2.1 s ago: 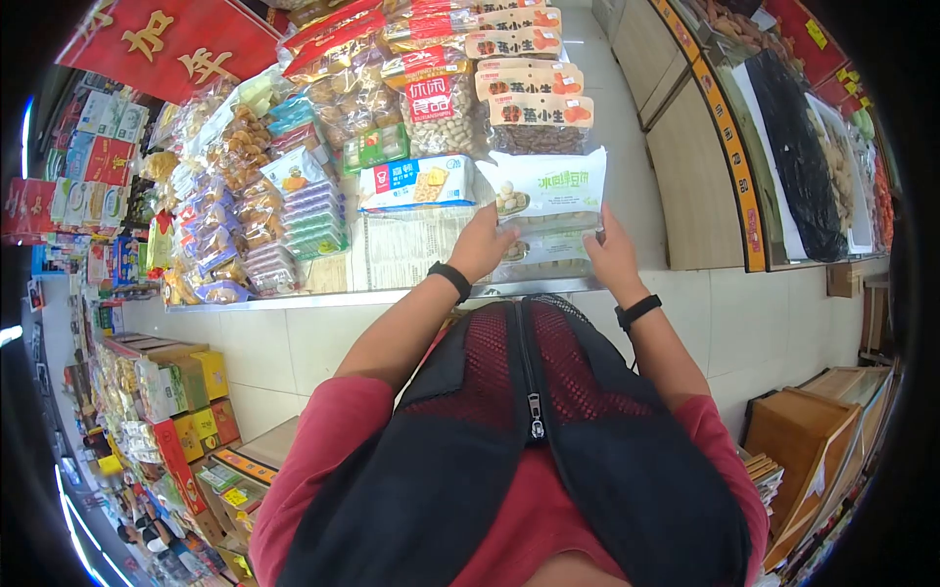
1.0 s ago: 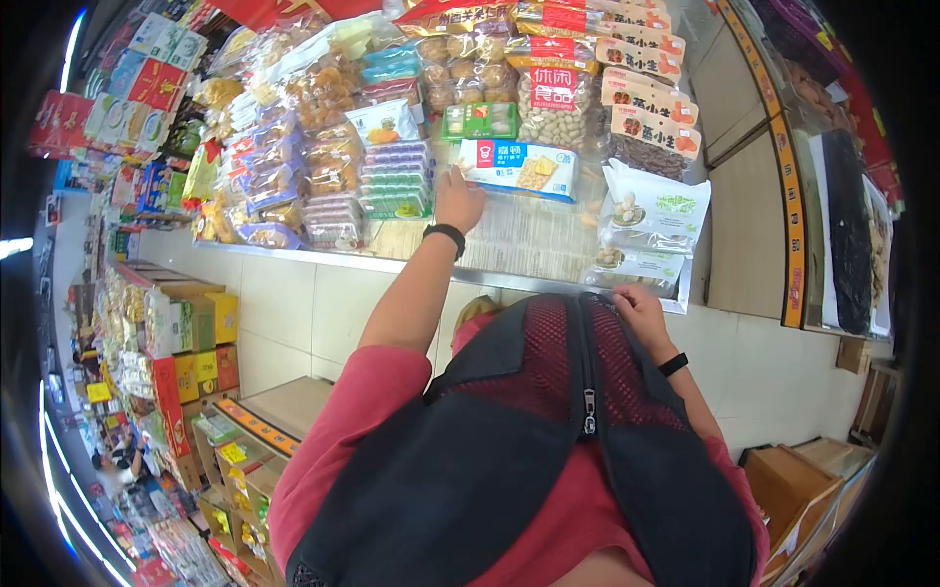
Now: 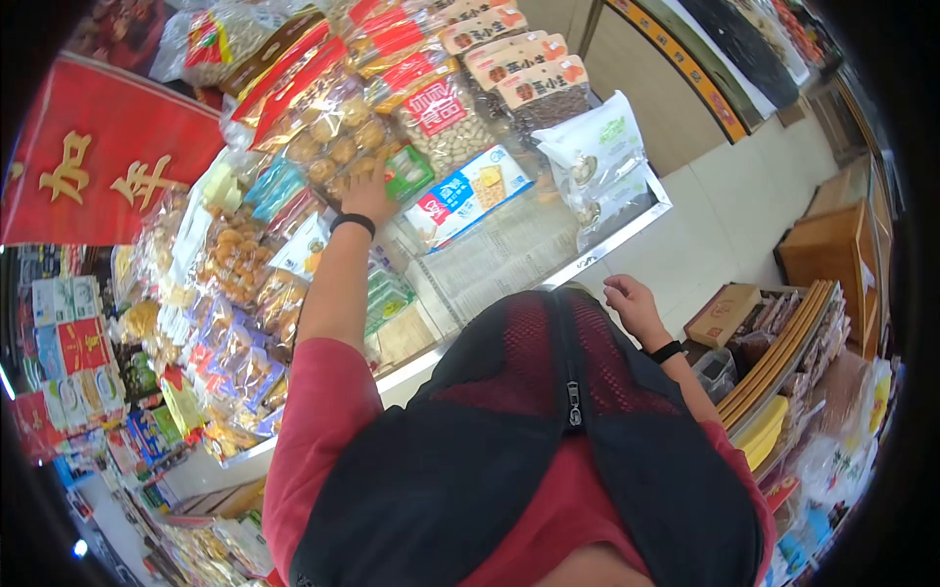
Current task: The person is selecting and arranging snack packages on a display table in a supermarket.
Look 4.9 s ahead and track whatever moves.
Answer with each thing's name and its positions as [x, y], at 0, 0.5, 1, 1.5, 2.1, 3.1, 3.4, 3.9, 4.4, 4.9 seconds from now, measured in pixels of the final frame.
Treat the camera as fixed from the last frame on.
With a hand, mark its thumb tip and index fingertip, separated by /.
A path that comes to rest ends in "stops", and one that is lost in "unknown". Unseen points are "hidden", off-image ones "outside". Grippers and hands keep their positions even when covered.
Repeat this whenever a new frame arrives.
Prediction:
bright green tray of round cakes: [402, 173] [404, 153] [582, 93] [572, 89] [559, 96] stops
left hand: [390, 207]/[376, 164] [416, 180]/[397, 135] [573, 115]/[564, 75] [599, 163]/[600, 118] [603, 197]/[602, 168] [674, 332]/[743, 411] [801, 338]/[814, 376] [789, 375]/[798, 406] [499, 433]/[612, 439] [436, 221]/[419, 218]
right hand: [608, 290]/[605, 285] [625, 273]/[620, 270] [691, 260]/[684, 254] [685, 226]/[677, 219] [667, 250]/[659, 242] [608, 272]/[604, 265] [597, 277]/[591, 272] [590, 295]/[585, 285] [583, 326]/[581, 315] [600, 298]/[596, 286]

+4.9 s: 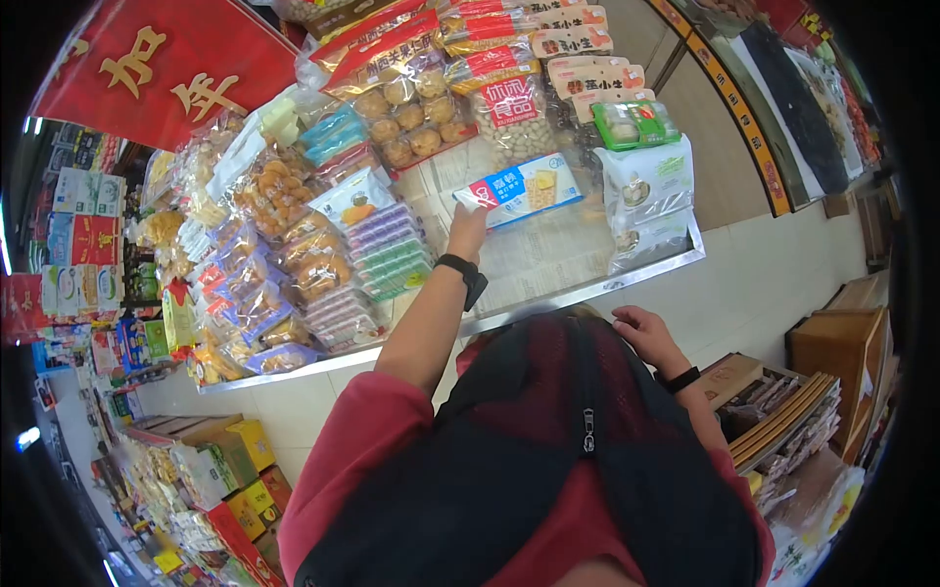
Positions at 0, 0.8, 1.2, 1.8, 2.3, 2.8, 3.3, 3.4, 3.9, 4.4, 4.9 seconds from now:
clear bag of golden pastries: [270, 191] [270, 191] [270, 191] [268, 179] [388, 122] [432, 148] [434, 148] [432, 145] [420, 149] stops
clear bag of golden pastries: hidden hidden hidden hidden [246, 176] [246, 176] [246, 176] [246, 176] [246, 176] [262, 176] [222, 141]
left hand: [486, 206]/[469, 200] [282, 203]/[273, 202] [254, 182]/[227, 155] [227, 176]/[226, 177] [356, 94]/[354, 93] [422, 123]/[421, 118] [415, 122]/[422, 116] [414, 120]/[419, 115] [274, 140]/[253, 127] [251, 158]/[249, 151] [207, 116]/[204, 116]
right hand: [618, 325]/[617, 314] [604, 295]/[600, 291] [547, 325]/[546, 321] [536, 332]/[537, 323] [551, 337]/[553, 330] [561, 358]/[565, 352] [555, 346]/[560, 340] [556, 347]/[561, 341] [577, 383]/[577, 386] [579, 376]/[578, 377] [581, 391]/[581, 394]

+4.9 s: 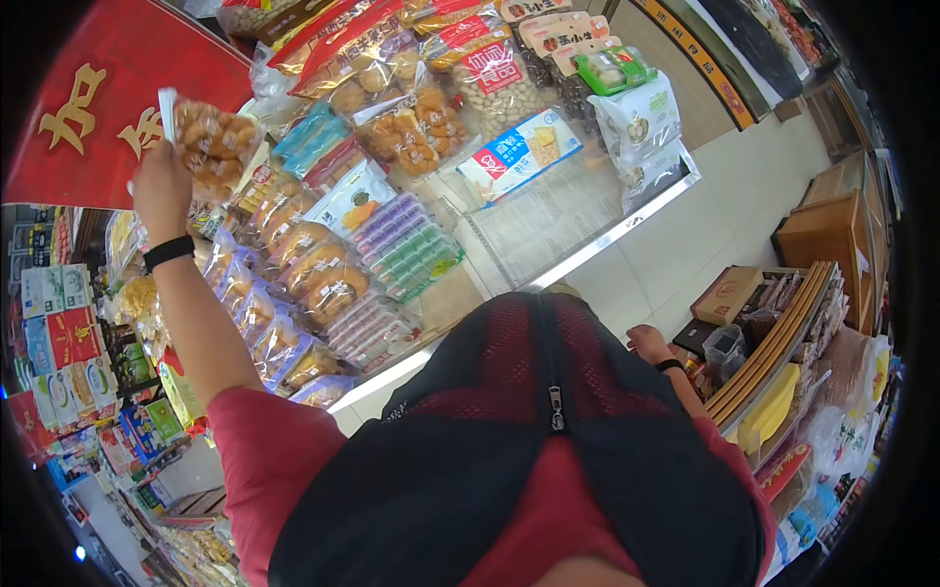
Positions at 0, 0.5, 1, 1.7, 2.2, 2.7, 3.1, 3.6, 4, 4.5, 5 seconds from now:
clear bag of golden pastries: [213, 144] [517, 85] [535, 108] [526, 103] stops
green yam cake packet: [411, 255] [411, 255] [411, 255] [411, 255] [436, 252] [511, 257] [542, 243] [558, 242] [575, 256] [585, 254] [580, 195]
green yam cake packet: [419, 266] [419, 266] [419, 266] [419, 266] [442, 260] [512, 266] [544, 258] [558, 256] [574, 267] [590, 272] [650, 256]
green yam cake packet: [426, 276] [426, 276] [426, 276] [426, 276] [447, 267] [513, 275] [546, 269] [560, 268] [572, 277] [592, 280] [647, 265]
left hand: [175, 137]/[170, 138] [488, 57]/[483, 55] [523, 84]/[521, 56] [425, 283]/[406, 241] [433, 277]/[425, 240] [495, 287]/[494, 230] [508, 244]/[491, 200] [524, 262]/[513, 228] [536, 266]/[529, 236] [548, 246]/[544, 235] [548, 174]/[548, 165]
right hand: [626, 332]/[625, 335] [626, 325]/[622, 329] [627, 345]/[623, 348] [618, 258]/[618, 273] [543, 272]/[542, 270] [520, 286]/[515, 217] [573, 234]/[571, 210] [595, 245]/[582, 235] [609, 260]/[595, 256] [630, 266]/[620, 261] [683, 261]/[679, 256]

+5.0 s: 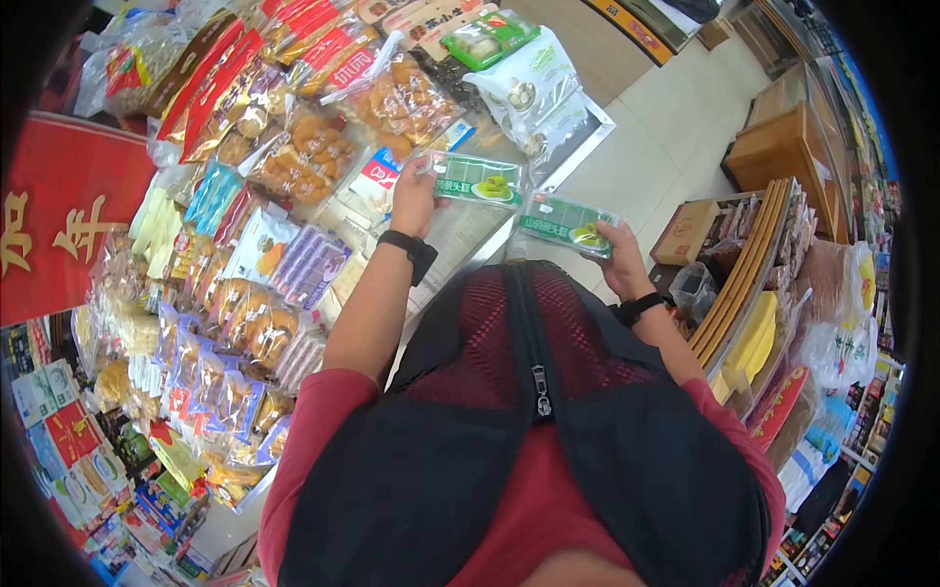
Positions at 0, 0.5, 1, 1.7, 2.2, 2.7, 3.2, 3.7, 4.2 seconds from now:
green yam cake packet: [476, 181] [492, 174] [491, 171] [480, 158] hidden hidden hidden hidden hidden
green yam cake packet: [567, 225] [597, 228] [593, 224] [525, 199] [486, 167] [488, 170] [491, 172] [495, 169] hidden
green yam cake packet: [566, 235] [595, 235] [592, 231] [531, 231] [571, 234] [570, 228] [564, 225] [569, 214] [503, 173]
left hand: [433, 170]/[434, 160] [469, 173]/[467, 145] [486, 182]/[466, 164] [488, 192]/[489, 182] [462, 149]/[458, 134] [474, 194]/[467, 166] [467, 188]/[469, 157] [494, 186]/[492, 179] [461, 163]/[456, 156]
right hand: [604, 221]/[600, 215] [631, 225]/[626, 219] [629, 218]/[622, 212] [566, 205]/[557, 203] [600, 223]/[595, 220] [601, 220]/[595, 216] [596, 213]/[591, 210] [603, 208]/[595, 199] [539, 202]/[540, 184]

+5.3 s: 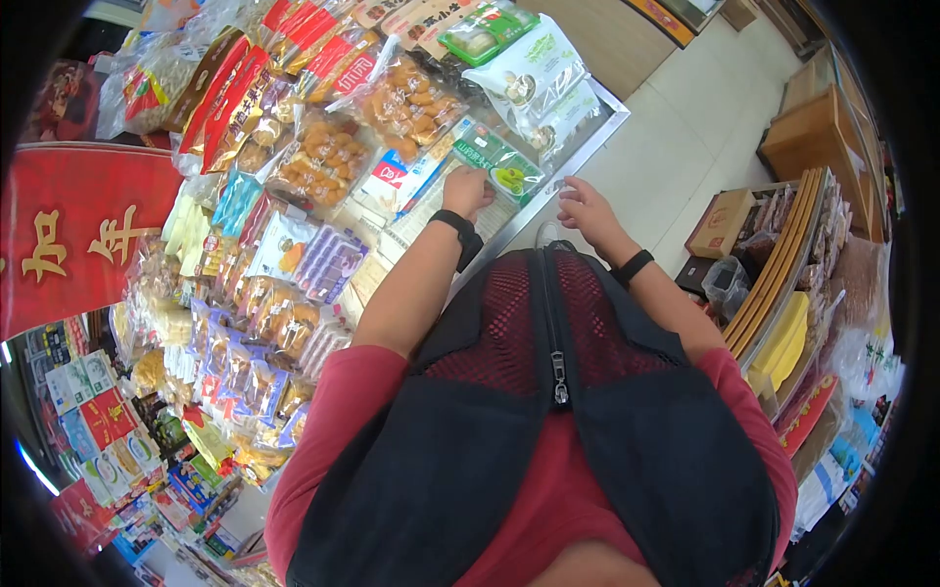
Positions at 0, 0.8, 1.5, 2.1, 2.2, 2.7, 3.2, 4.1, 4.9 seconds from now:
purple yam cake packet: [322, 258] [322, 258] [322, 258] [325, 262] [313, 263] [460, 253] [496, 214] [487, 250] [485, 254]
purple yam cake packet: [333, 266] [333, 266] [333, 266] [331, 264] [318, 266] [464, 258] [498, 225] [487, 262] [483, 266]
purple yam cake packet: [344, 273] [344, 273] [344, 273] [338, 266] [325, 267] [471, 262] [501, 235] [489, 269] [485, 273]
left hand: [486, 170]/[488, 175] [501, 180]/[502, 182] [344, 258]/[313, 230] [342, 267]/[323, 244] [340, 270]/[319, 245] [474, 267]/[468, 222] [466, 239]/[459, 218] [452, 249]/[449, 250] [458, 247]/[452, 241]
right hand: [563, 202]/[564, 182] [560, 203]/[558, 190] [534, 211]/[529, 202] [512, 223]/[506, 211] [503, 234]/[496, 215] [490, 259]/[472, 191] [547, 215]/[538, 187] [535, 238]/[525, 232] [529, 247]/[521, 236]

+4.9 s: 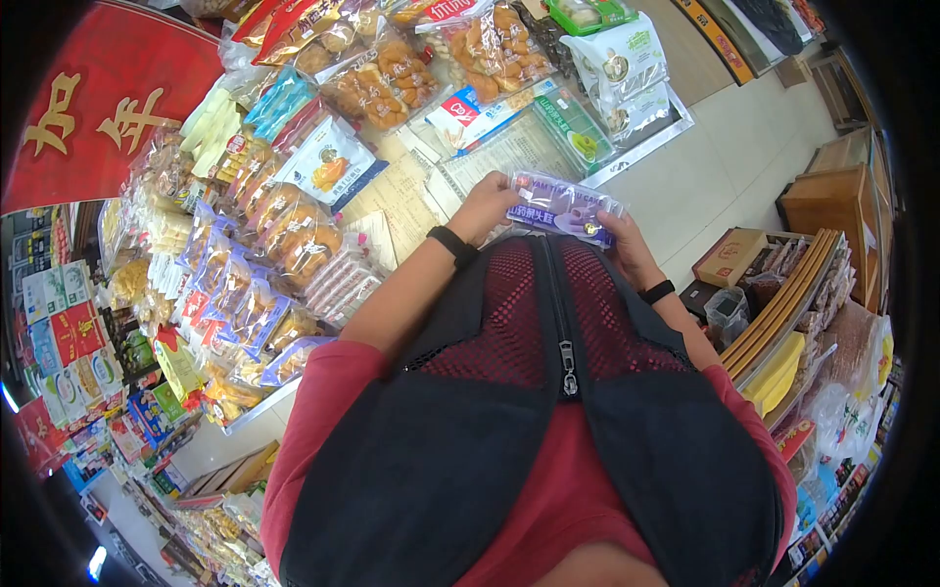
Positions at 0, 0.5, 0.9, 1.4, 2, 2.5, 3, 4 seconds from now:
purple yam cake packet: [561, 204] [560, 202] [554, 200] [504, 151] [540, 154] [539, 152] [539, 152] hidden
purple yam cake packet: [560, 214] [559, 213] [560, 212] [628, 217] [643, 229] [630, 217] [614, 203] [523, 154]
purple yam cake packet: [558, 223] [557, 222] [559, 221] [624, 227] [638, 238] [620, 229] [600, 219] [619, 205]
left hand: [523, 196]/[515, 190] [522, 199]/[517, 192] [507, 191]/[508, 185] [475, 140]/[481, 132] [505, 165]/[499, 140] [529, 180]/[529, 178] [563, 191]/[573, 196] [498, 134]/[494, 124]
right hand: [599, 211]/[587, 201] [599, 210]/[587, 201] [604, 206]/[591, 201] [666, 221]/[657, 213] [680, 235]/[671, 228] unknown

